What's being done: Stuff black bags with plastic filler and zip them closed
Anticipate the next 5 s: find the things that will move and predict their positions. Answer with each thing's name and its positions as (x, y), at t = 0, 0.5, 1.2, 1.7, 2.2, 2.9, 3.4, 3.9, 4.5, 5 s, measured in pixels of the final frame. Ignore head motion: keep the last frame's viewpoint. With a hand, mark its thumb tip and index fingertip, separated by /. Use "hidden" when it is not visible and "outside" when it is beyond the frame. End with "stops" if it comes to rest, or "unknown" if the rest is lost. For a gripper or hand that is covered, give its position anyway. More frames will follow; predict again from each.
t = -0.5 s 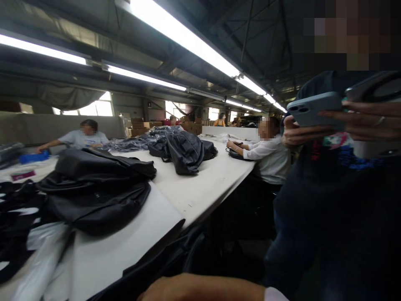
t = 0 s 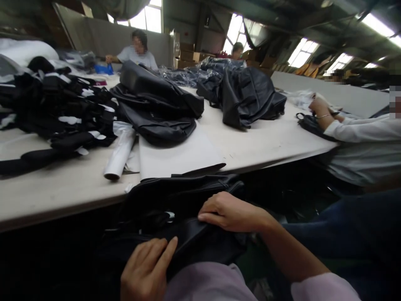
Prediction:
black leather bag: (179, 227) (178, 227) (180, 234) (178, 231) (180, 231) (180, 235) (191, 225) (189, 223) (215, 200) (199, 214)
black strap with white wrapping: (160, 221) (160, 221) (157, 215) (160, 218) (162, 218) (162, 206) (150, 189) (154, 187) (148, 185) (142, 183)
left hand: (155, 254)/(175, 242) (157, 276)/(178, 262) (161, 266)/(177, 254) (167, 259)/(181, 250) (167, 255)/(179, 245) (159, 237)/(161, 222) (156, 212)/(168, 198) (172, 202)/(186, 192) unknown
right hand: (198, 219)/(202, 226) (204, 225)/(204, 229) (177, 202)/(173, 203) (176, 209)/(166, 197) (176, 218)/(176, 214) (181, 201)/(167, 192) (164, 176)/(159, 175) (161, 175)/(161, 174) (159, 173)/(166, 171) (153, 180)/(159, 184)

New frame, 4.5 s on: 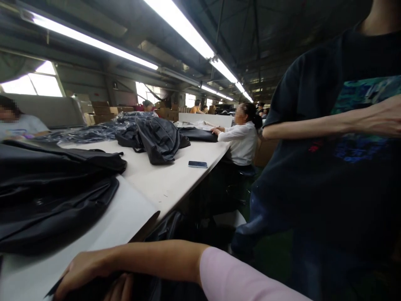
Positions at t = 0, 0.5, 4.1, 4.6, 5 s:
black leather bag: (160, 272) outside hidden hidden outside
right hand: outside/(64, 295) outside unknown

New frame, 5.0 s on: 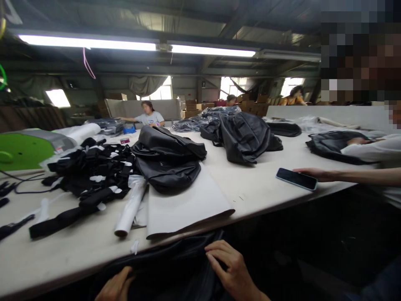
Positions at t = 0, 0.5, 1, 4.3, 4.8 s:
black leather bag: (169, 272) (170, 270) (174, 266) outside outside
roll of white plastic bags: (130, 208) (130, 208) (130, 203) outside outside
translucent plastic filler bag: hidden hidden hidden (184, 297) (180, 277)
left hand: (127, 274)/(133, 267) (124, 265)/(125, 251) (132, 212)/(124, 204) outside outside
right hand: (209, 256)/(203, 260) (207, 236)/(205, 247) (204, 239)/(204, 249) (201, 225)/(202, 233) (200, 211)/(197, 216)

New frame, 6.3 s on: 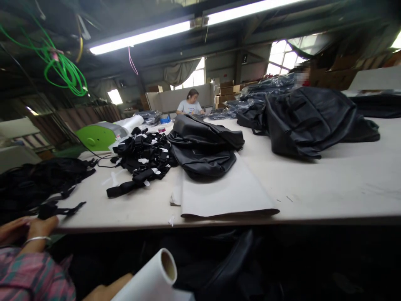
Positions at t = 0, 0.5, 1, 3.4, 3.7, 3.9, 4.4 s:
black leather bag: (210, 268) (210, 268) (210, 268) (199, 275) (201, 278) (197, 289) (201, 272)
roll of white plastic bags: (141, 202) (148, 184) (163, 176) (162, 183) stops

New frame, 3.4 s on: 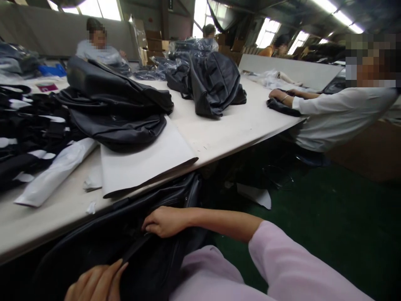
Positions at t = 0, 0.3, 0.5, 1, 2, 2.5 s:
black leather bag: (128, 247) (130, 249) (126, 261) (125, 245) (95, 289) outside
right hand: (147, 232)/(142, 234) (147, 232)/(147, 238) (145, 224)/(141, 228) (162, 202)/(163, 201) (177, 197)/(180, 198) (179, 190)/(178, 192)

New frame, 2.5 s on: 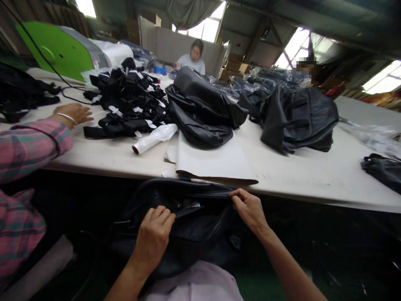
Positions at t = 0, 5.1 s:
black leather bag: (182, 227) (190, 233)
left hand: (172, 216)/(176, 218) (125, 239)/(123, 229)
right hand: (236, 198)/(231, 198) (245, 235)/(239, 231)

